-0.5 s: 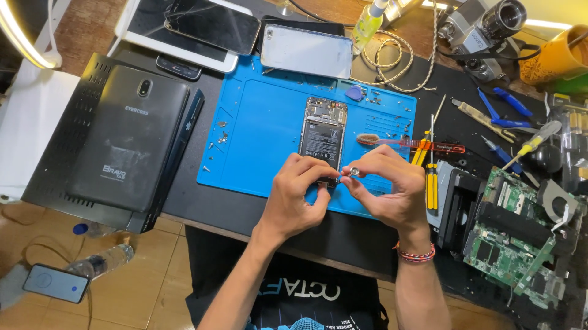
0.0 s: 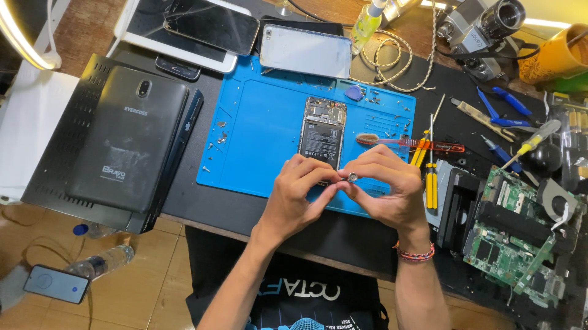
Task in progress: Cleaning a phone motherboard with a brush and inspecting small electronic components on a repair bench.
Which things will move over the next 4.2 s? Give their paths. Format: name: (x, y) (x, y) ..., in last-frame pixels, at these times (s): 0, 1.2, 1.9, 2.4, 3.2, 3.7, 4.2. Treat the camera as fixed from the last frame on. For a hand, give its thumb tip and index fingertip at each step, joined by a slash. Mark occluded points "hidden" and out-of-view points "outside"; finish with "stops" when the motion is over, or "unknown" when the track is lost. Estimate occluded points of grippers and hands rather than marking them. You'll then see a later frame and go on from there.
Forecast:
left hand: (338, 183)/(341, 179) (333, 186)/(341, 181) (337, 185)/(340, 183) (335, 185)/(338, 183) (320, 180)/(333, 179) (324, 187)/(328, 185) (328, 189)/(328, 186)

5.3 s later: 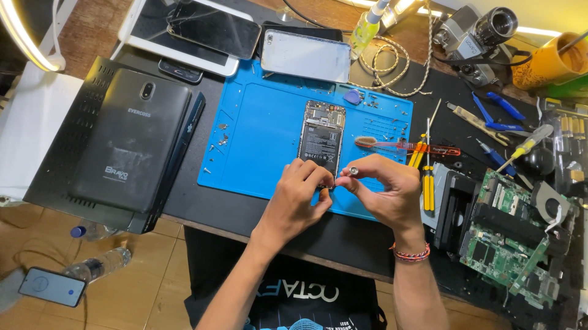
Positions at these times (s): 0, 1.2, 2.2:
left hand: (319, 191)/(330, 186) (321, 191)/(329, 188) (325, 176)/(324, 168)
right hand: (339, 177)/(343, 177) (342, 176)/(337, 180) (355, 165)/(356, 158)

